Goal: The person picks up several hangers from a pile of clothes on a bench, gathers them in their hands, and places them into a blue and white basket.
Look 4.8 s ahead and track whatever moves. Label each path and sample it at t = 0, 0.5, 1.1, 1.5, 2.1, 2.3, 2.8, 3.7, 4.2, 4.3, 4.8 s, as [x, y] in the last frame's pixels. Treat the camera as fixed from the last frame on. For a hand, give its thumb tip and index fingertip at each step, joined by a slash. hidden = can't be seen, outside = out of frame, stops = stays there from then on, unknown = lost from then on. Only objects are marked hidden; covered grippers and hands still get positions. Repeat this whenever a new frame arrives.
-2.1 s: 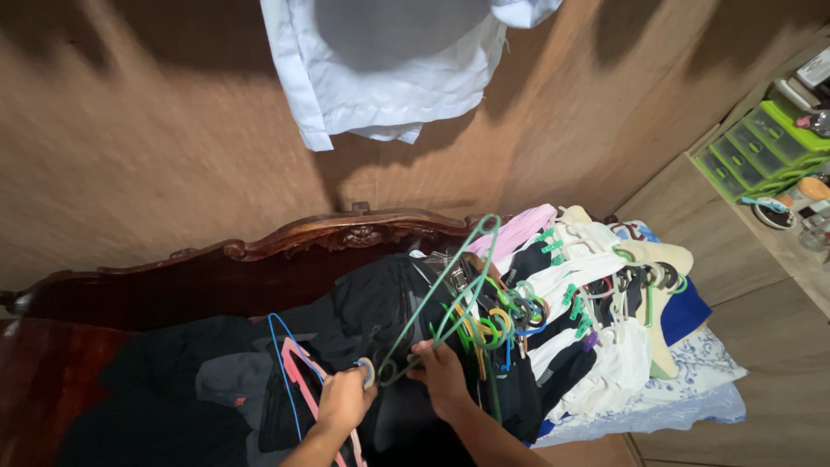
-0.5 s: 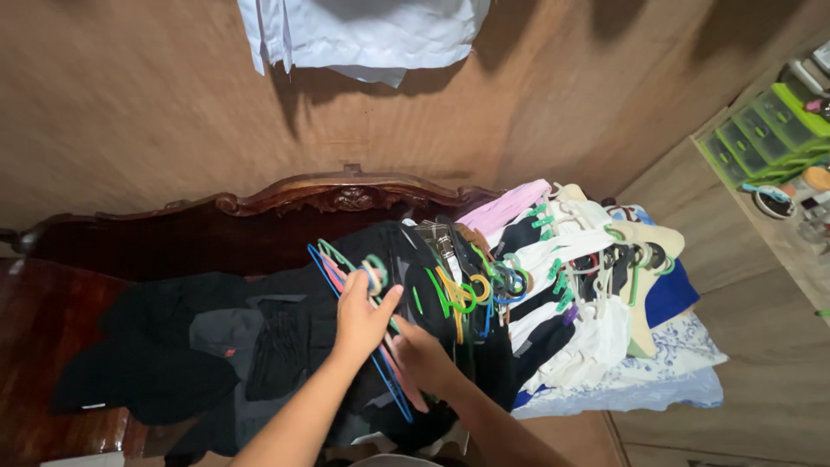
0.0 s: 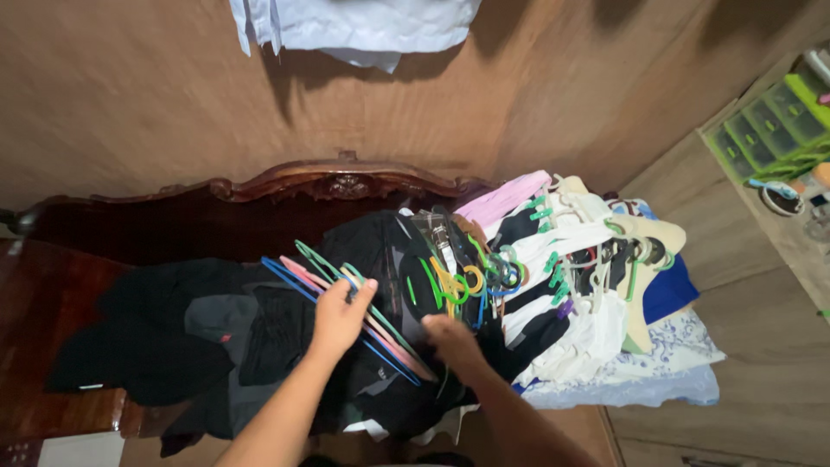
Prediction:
bunch of colorful hangers: [350, 315] [325, 324] [292, 335] [285, 336] [287, 324] [286, 319] [303, 298] [263, 300] [276, 304] [276, 306] [329, 277]
bright green hanger: [431, 285] [431, 285] [409, 284] [381, 287] [392, 262] [390, 260] [397, 261] [395, 295] [409, 285] [396, 282] [410, 219]
black and gray garment: [389, 318] [389, 318] [389, 318] [364, 320] [355, 309] [354, 307] [359, 316] [348, 337] [348, 338] [344, 337] [195, 309]
left hand: [375, 285]/[366, 298] [338, 284]/[337, 290] [300, 300]/[300, 311] [302, 286]/[298, 303] [299, 270]/[300, 283] [294, 264]/[298, 278] [316, 251]/[313, 251] [338, 280]/[331, 269] [325, 281]/[320, 275] [331, 285]/[327, 277] [352, 286]/[348, 278]
right hand: [426, 329]/[421, 325] [430, 319]/[444, 311] [421, 310]/[433, 317] [399, 312]/[402, 285] [417, 286]/[421, 271] [420, 282]/[421, 265] [433, 276]/[428, 255] [419, 308]/[421, 297] [455, 309]/[458, 304] [450, 306]/[454, 297] [450, 257]/[459, 246]

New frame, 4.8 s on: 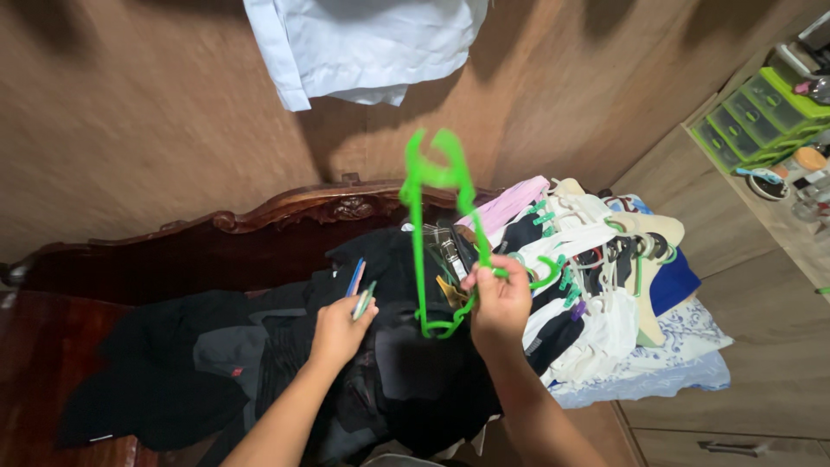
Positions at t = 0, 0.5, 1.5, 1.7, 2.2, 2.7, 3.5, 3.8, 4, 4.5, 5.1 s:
bunch of colorful hangers: [353, 301] [373, 333] [352, 344] [339, 354] [341, 356] [359, 357] [366, 344] [351, 352] [367, 359] [352, 349] [328, 353]
bright green hanger: [447, 240] [378, 281] hidden hidden hidden hidden hidden hidden hidden hidden hidden
orange hanger: [450, 293] [450, 293] [435, 301] [427, 313] [400, 317] [397, 317] [412, 309] [405, 325] [394, 330] [412, 328] [401, 323]
black shirt: hidden [436, 340] [413, 348] [408, 366] [399, 382] [402, 384] [412, 377] [405, 384] [407, 392] [399, 378] [393, 370]
left hand: [377, 308]/[371, 301] [396, 308]/[388, 294] [359, 308]/[362, 319] [361, 305]/[357, 319] [396, 337]/[378, 324] [406, 325]/[388, 314] [376, 255]/[360, 269] [384, 274]/[361, 288] [377, 281]/[364, 295] [379, 284]/[364, 288] [342, 281]/[329, 288]
right hand: [475, 273]/[483, 261] [388, 324]/[374, 309] [446, 298]/[445, 298] [442, 302]/[437, 312] [417, 288]/[411, 297] [402, 308]/[401, 294] [418, 296]/[413, 287] [420, 305]/[413, 299] [401, 323]/[395, 309] [420, 346]/[419, 345] [435, 354]/[437, 344]

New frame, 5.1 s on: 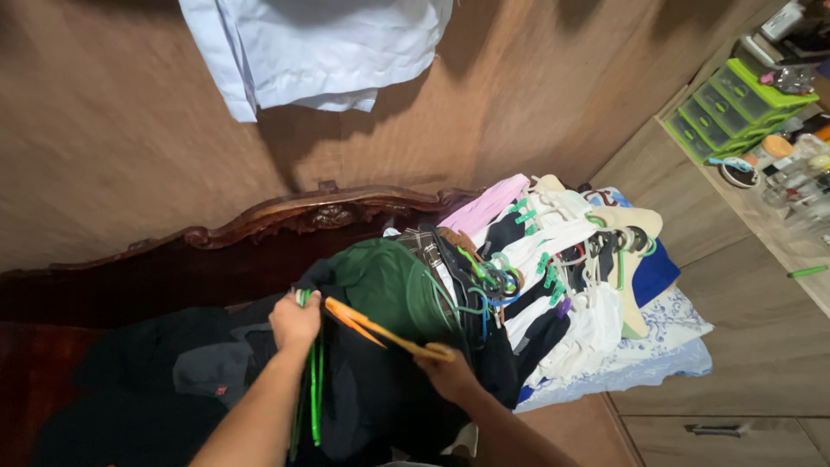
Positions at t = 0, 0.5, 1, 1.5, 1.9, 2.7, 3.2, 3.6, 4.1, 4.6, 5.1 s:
bunch of colorful hangers: [309, 370] [331, 371] [353, 327] [337, 344] [284, 397] [252, 427] [165, 364] [267, 340] [256, 345] [128, 368] [291, 350]
orange hanger: [383, 332] [384, 257] [365, 313] hidden hidden hidden hidden hidden hidden hidden hidden
muted green hanger: [453, 305] [453, 305] [453, 305] [453, 305] [453, 305] [453, 305] [453, 305] [453, 305] [453, 305] [453, 305] [438, 296]
black shirt: [376, 383] [386, 381] [391, 402] [390, 388] [364, 370] [372, 362] [316, 369] [363, 370] [348, 369] [241, 392] [227, 362]
dark green shirt: [392, 288] [392, 288] [392, 288] [392, 288] [392, 288] [392, 288] [392, 288] [392, 288] [392, 288] [392, 288] [359, 334]
left hand: [319, 293]/[306, 302] [332, 294]/[328, 304] [355, 277]/[354, 279] [349, 334]/[338, 339] [309, 404]/[298, 411] [292, 415]/[285, 419] [224, 353]/[213, 354] [324, 335]/[316, 338] [304, 334]/[296, 340] [179, 351]/[169, 350] [283, 314]/[287, 319]
right hand: [419, 362]/[421, 351] [403, 291]/[395, 287] [360, 314]/[348, 298] [366, 367]/[364, 353] [353, 409]/[356, 390] [346, 389]/[346, 373] [280, 307]/[290, 283] [410, 355]/[425, 339] [367, 350]/[367, 349] [239, 334]/[242, 325] [443, 312]/[455, 309]

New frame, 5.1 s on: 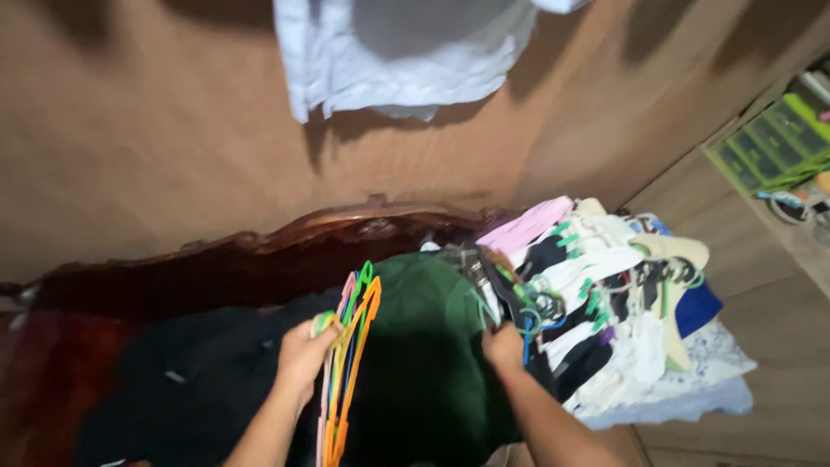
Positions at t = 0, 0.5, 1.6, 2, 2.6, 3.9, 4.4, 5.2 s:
bunch of colorful hangers: [344, 361] [403, 353] [406, 337] [406, 338] [401, 346] [376, 356] [360, 336] [359, 342]
muted green hanger: [486, 315] [474, 312] [453, 305] [447, 298] [450, 302] [526, 337] [389, 329] hidden
dark green shirt: [421, 350] [439, 352] [419, 339] [414, 338] [417, 332] [413, 323] stops
left hand: [338, 324]/[340, 329] [419, 324]/[408, 326] [443, 360]/[422, 349] [433, 362]/[418, 359] [437, 383]/[423, 376] [374, 320]/[374, 324] [371, 338]/[366, 335] [369, 327]/[374, 322]
right hand: [483, 330]/[495, 328] [478, 330]/[483, 321] [432, 317]/[431, 318] [433, 303]/[428, 299] [441, 297]/[438, 297] [499, 331]/[487, 310] [360, 339]/[368, 299] [373, 367]/[368, 326]

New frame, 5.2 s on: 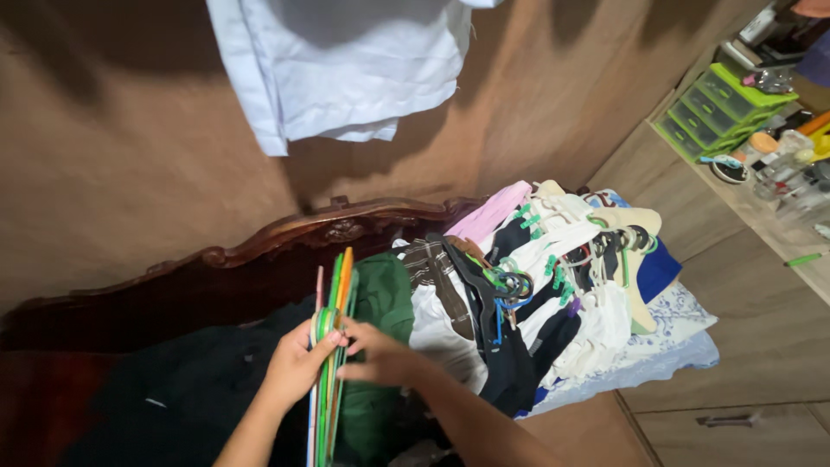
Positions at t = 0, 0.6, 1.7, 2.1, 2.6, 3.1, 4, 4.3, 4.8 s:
bunch of colorful hangers: [329, 353] [374, 347] [369, 321] [351, 300] [270, 303] [260, 309] [186, 319] [233, 331] [280, 362]
black hanger: hidden [465, 301] [429, 281] [433, 285] [431, 292] [443, 300] [453, 298] [425, 295] [405, 279]
white shorts with brown trim: [438, 327] [438, 327] [406, 322] [395, 328] [365, 343] [356, 347] [283, 372] [305, 374] [290, 374]
left hand: [338, 337]/[343, 331] [397, 317]/[389, 320] [410, 311]/[395, 318] [385, 300]/[371, 305] [300, 319]/[285, 322] [287, 331]/[273, 324] [212, 328]/[195, 322] [253, 322]/[242, 322] [287, 319]/[286, 325]
right hand: [347, 375]/[337, 336] [463, 319]/[478, 313] [426, 293]/[427, 280] [428, 301]/[431, 296] [430, 312]/[430, 305] [437, 321]/[439, 313] [454, 314]/[457, 302] [428, 311]/[428, 305] [419, 296]/[414, 279]

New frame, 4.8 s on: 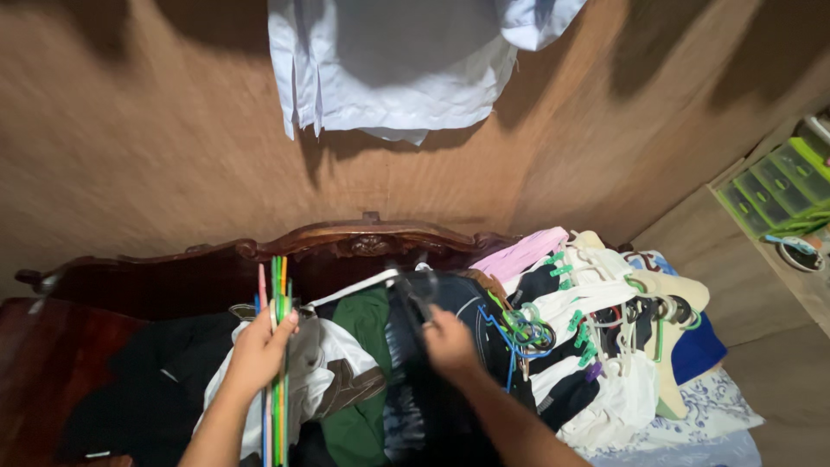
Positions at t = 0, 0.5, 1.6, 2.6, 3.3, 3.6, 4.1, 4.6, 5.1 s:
bunch of colorful hangers: [276, 357] [301, 351] [387, 362] [410, 332] [380, 356] [359, 382] [423, 340] [474, 337] [423, 334]
black hanger: [418, 301] [437, 304] [404, 355] hidden hidden hidden hidden hidden hidden
blue hanger: [502, 337] [502, 337] [502, 337] [454, 313] [463, 334] [474, 360] [446, 361] [498, 349] hidden
dark navy printed garment: [438, 366] [438, 366] [438, 366] [446, 356] [435, 368] [481, 357] stops
left hand: [292, 316]/[291, 322] [311, 323]/[312, 320] [393, 325]/[397, 322] [445, 381]/[423, 359] [393, 393]/[382, 381] [383, 361]/[372, 355] [455, 323]/[448, 321] [503, 324]/[500, 326] [458, 330]/[448, 327]
right hand: [427, 321]/[426, 303] [448, 326]/[452, 311] [434, 347]/[433, 342] [439, 337]/[440, 340] [475, 313]/[470, 311] [489, 343]/[478, 346] [434, 364]/[439, 347] [478, 364]/[482, 350] [486, 358]/[496, 355]

